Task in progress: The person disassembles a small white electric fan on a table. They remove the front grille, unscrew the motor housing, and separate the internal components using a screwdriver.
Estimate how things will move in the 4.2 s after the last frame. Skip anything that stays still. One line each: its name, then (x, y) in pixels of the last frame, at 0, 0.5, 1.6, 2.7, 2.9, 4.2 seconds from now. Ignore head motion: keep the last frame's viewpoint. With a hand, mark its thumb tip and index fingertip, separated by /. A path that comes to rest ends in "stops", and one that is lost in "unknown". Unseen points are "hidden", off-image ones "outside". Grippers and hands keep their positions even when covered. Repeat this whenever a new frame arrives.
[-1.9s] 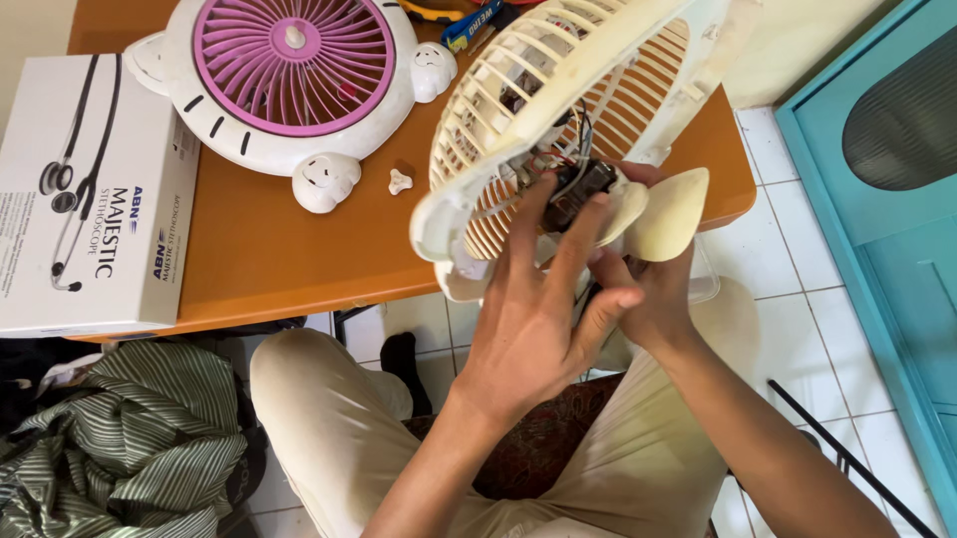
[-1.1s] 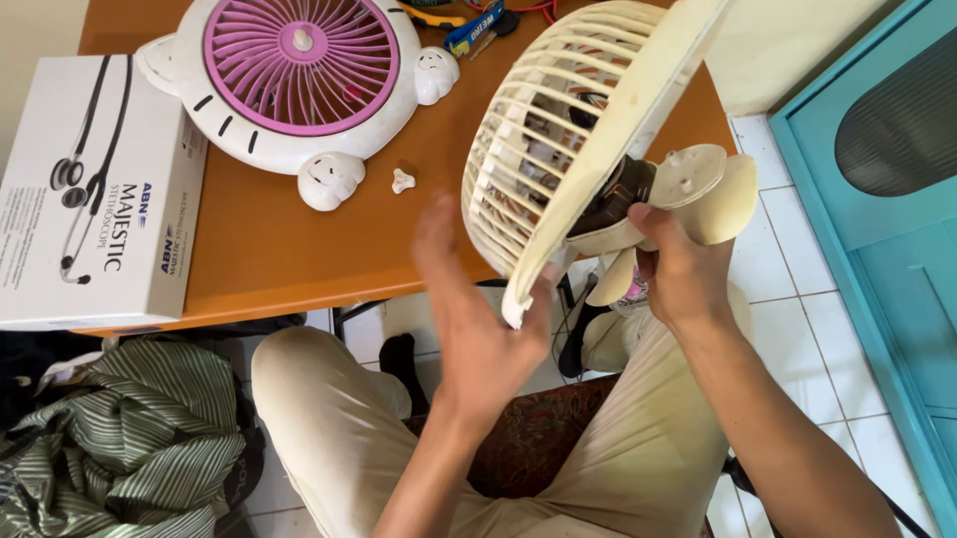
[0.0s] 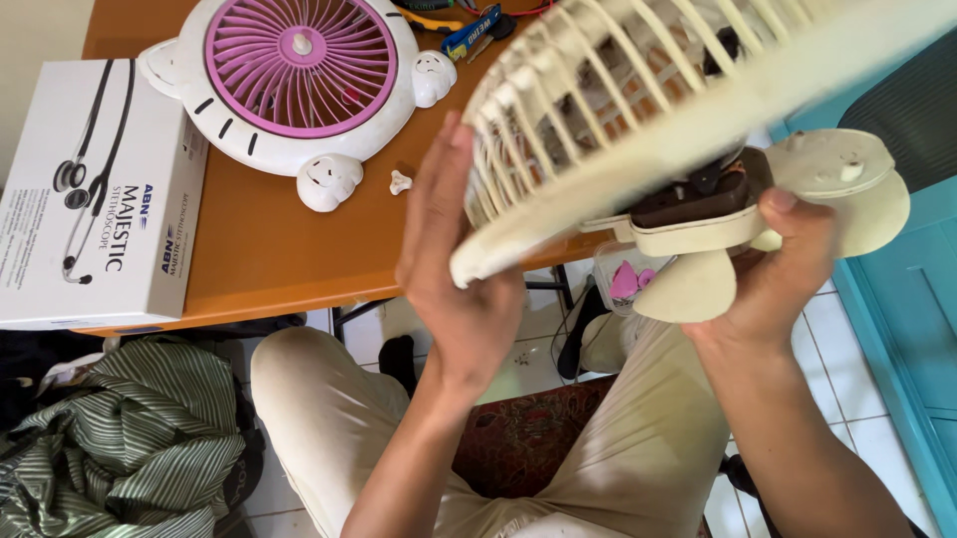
cream rear fan grille housing: (658, 105) (757, 67) (865, 59) (655, 39) (620, 26) (563, 23)
fan motor with cream blades: (733, 217) (856, 208) outside (716, 81) (631, 106) (563, 130)
yellow and clear screwdriver: hidden hidden hidden (709, 153) (632, 171) (630, 230)
left hand: (503, 218)/(465, 148) (591, 161)/(583, 120) outside unknown
right hand: (781, 193)/(753, 140) outside/(903, 157) outside (792, 44)/(787, 42) (673, 80)/(684, 70) (572, 238)/(575, 220)

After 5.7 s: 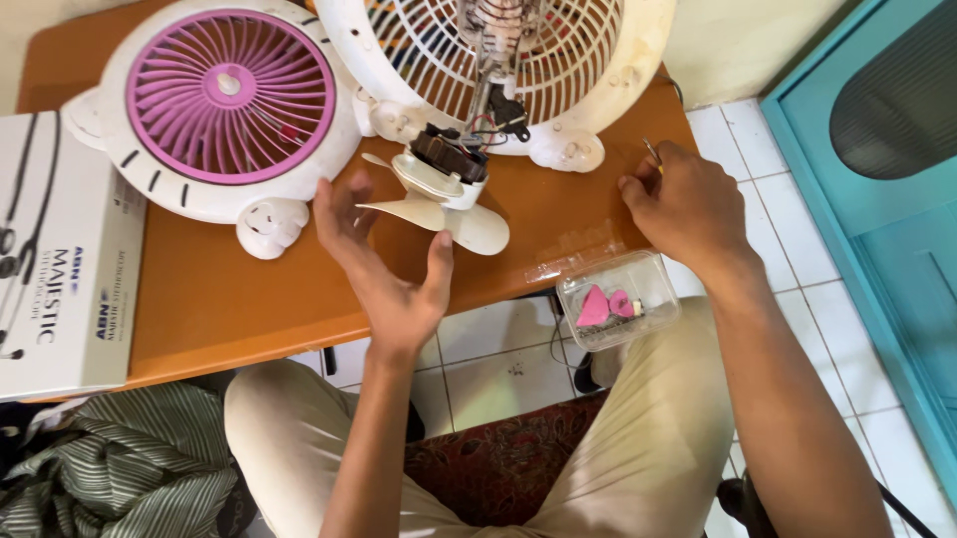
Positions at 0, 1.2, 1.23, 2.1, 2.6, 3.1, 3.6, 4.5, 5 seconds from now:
cream rear fan grille housing: (501, 37) (501, 37) (501, 37) (501, 37) (501, 37) (497, 47) (546, 102) (560, 111) (568, 96)
fan motor with cream blades: (441, 179) (441, 179) (441, 179) (441, 179) (441, 179) (412, 193) (391, 199) (390, 184) (408, 169)
yellow and clear screwdriver: (653, 154) (657, 138) (655, 137) (643, 179) (631, 189) (631, 184) (633, 228) (636, 338) (460, 253)
left hand: (441, 237)/(324, 191) (512, 507)/(473, 479) (515, 507)/(477, 478) (529, 467)/(514, 439) (443, 265)/(337, 211) (391, 221)/(332, 185) (336, 202)/(349, 169) (342, 183)/(354, 168) (379, 200)/(370, 190)
right hand: (625, 187)/(648, 186) (637, 171)/(661, 171) (637, 168)/(661, 167) (630, 202)/(652, 190) (620, 205)/(641, 196) (620, 202)/(640, 195) (615, 214)/(628, 168) (626, 344)/(603, 301) (460, 275)/(461, 243)

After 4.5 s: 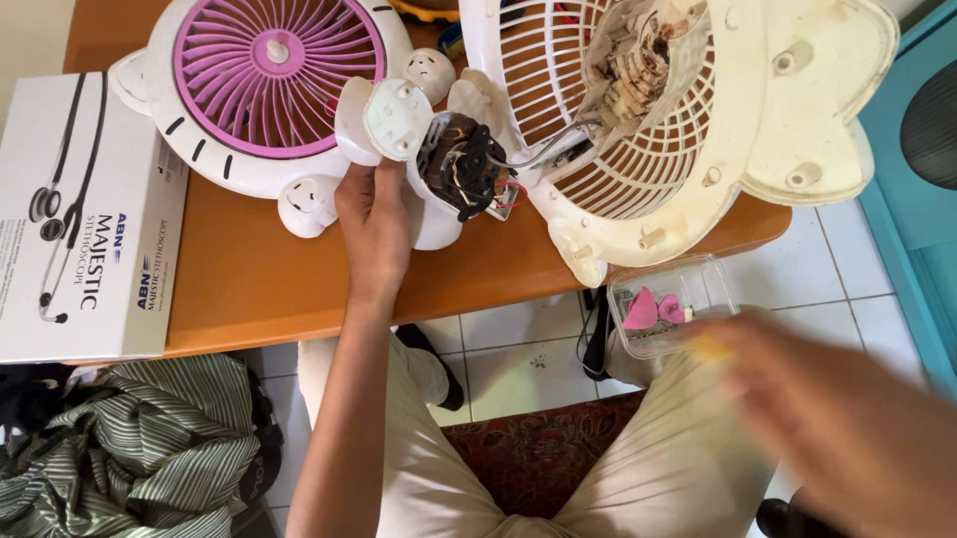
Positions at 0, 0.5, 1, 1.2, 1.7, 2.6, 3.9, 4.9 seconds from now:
cream rear fan grille housing: (636, 90) (657, 74) (648, 77) (646, 84) (648, 88) (669, 108) (665, 130) (666, 148)
fan motor with cream blades: (441, 157) (466, 142) (471, 143) (469, 150) (464, 145) (468, 163) (451, 170) (447, 167)
yellow and clear screwdriver: (707, 348) (518, 240) (575, 232) (548, 173) (547, 133) (564, 139) (553, 176) (537, 184)
left hand: (391, 152)/(402, 136) (433, 174)/(422, 162) (466, 186)/(422, 132) (464, 190)/(428, 138) (447, 172)/(430, 140) (449, 177)/(419, 79) (446, 170)/(409, 89) (439, 180)/(432, 130)
right hand: (697, 354)/(671, 304) (517, 264)/(520, 228) (503, 239)/(549, 214) (481, 209)/(532, 130) (474, 191)/(532, 122) (477, 193)/(522, 92) (454, 215)/(534, 176) (439, 209)/(515, 179)

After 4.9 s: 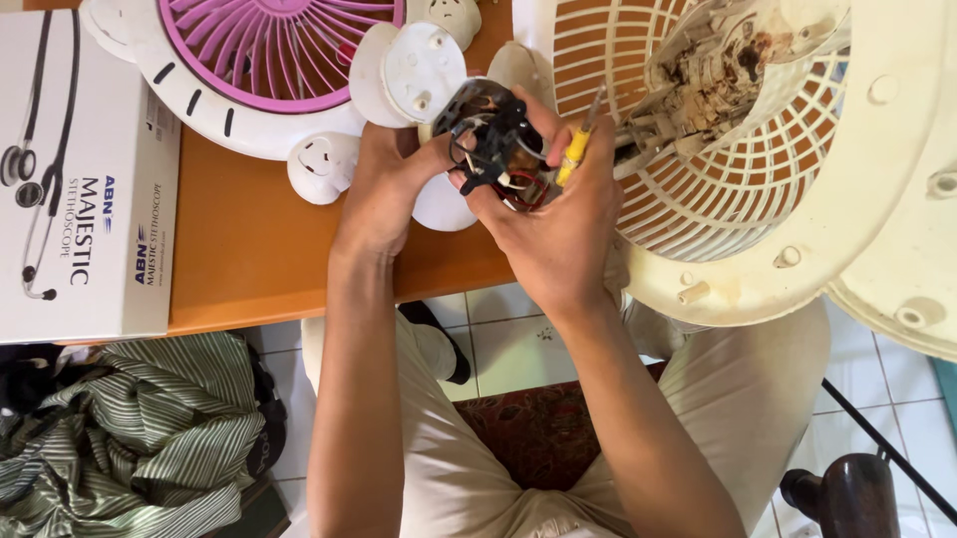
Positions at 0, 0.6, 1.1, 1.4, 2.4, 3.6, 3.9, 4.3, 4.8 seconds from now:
cream rear fan grille housing: (718, 112) (708, 85) (703, 81) (714, 78) (697, 88) (679, 82) (662, 73) (654, 79) (623, 83)
fan motor with cream blades: (471, 127) (474, 126) (501, 132) (506, 115) (460, 119) (458, 129) (450, 120) (441, 121) (428, 124)
yellow and clear screwdriver: (576, 149) (585, 179) (611, 176) (617, 159) (594, 153) (574, 136) (575, 113) (579, 98) (552, 140)
left hand: (459, 142)/(450, 83) (456, 144)/(441, 99) (441, 140)/(401, 76) (453, 204)/(434, 140) (467, 178)/(410, 121) (447, 185)/(401, 118) (438, 176)/(388, 111) (426, 171)/(378, 113) (414, 162)/(379, 113)
right hand: (462, 176)/(551, 143) (464, 186)/(545, 169) (490, 189)/(567, 183) (489, 174)/(568, 168) (462, 176)/(539, 151) (502, 168)/(543, 169) (492, 147)/(536, 143) (491, 141)/(540, 121) (491, 157)/(511, 141)

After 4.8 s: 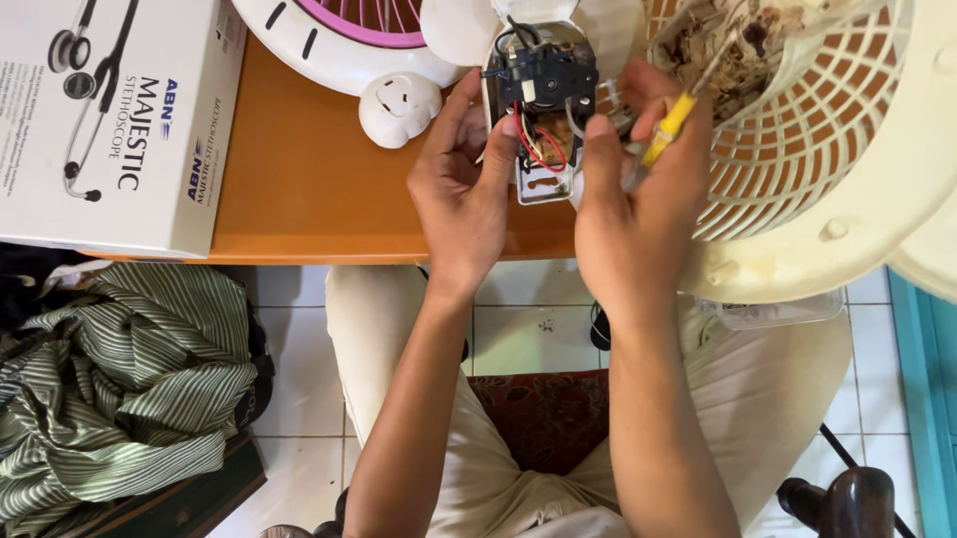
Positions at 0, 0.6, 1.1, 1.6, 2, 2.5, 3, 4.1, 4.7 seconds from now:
cream rear fan grille housing: (755, 75) (733, 77) (735, 76) (735, 72) (728, 68) (738, 55) (746, 59) outside outside
fan motor with cream blades: (541, 87) (548, 90) (547, 94) (548, 92) (551, 94) (550, 98) (549, 110) (591, 75) (644, 59)
yellow and clear screwdriver: (673, 120) (573, 274) (569, 254) (574, 247) (585, 247) (827, 377) (779, 268) (879, 92) (923, 60)
left hand: (513, 124)/(483, 71) (520, 124)/(493, 74) (522, 126)/(495, 76) (521, 126)/(493, 75) (525, 132)/(493, 78) (532, 137)/(499, 80) (545, 160)/(510, 106) (637, 145)/(622, 139) (655, 200)/(667, 157)
right hand: (602, 129)/(631, 114) (560, 314)/(576, 272) (570, 291)/(581, 245) (569, 281)/(582, 236) (577, 284)/(590, 237) (761, 386)/(784, 373) (664, 265)/(704, 274) (778, 116)/(799, 132) (865, 80)/(847, 80)

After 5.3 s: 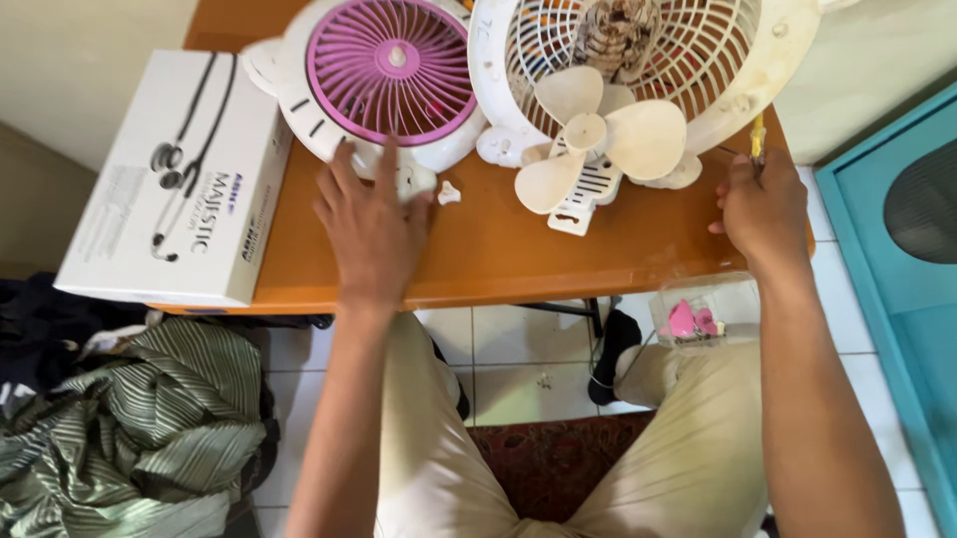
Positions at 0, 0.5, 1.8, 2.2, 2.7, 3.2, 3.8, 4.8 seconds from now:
cream rear fan grille housing: (628, 52) (628, 52) (628, 52) (628, 52) (628, 52) (623, 51) (611, 70) (611, 61)
fan motor with cream blades: (586, 146) (586, 146) (586, 146) (586, 146) (586, 146) (594, 161) (613, 183) (621, 172)
yellow and clear screwdriver: (758, 138) (746, 156) (718, 175) (718, 176) (723, 174) (726, 176) (730, 168) (730, 168)
white cat-shaped fan cover with pink grille: (395, 72) (365, 59) (382, 54) stops
left hand: (427, 203)/(392, 144) (317, 185)/(308, 139) (379, 192)/(325, 133) (379, 194)/(325, 137) (445, 189)/(399, 127) (525, 150)/(486, 96) (530, 159)/(499, 105) (528, 166)/(498, 92)
right hand: (740, 159)/(735, 172) (730, 168)/(727, 185) (705, 189)/(729, 182) (706, 190)/(729, 184) (712, 186)/(735, 177) (711, 188)/(737, 177) (598, 229)/(666, 200) (564, 211)/(662, 155)

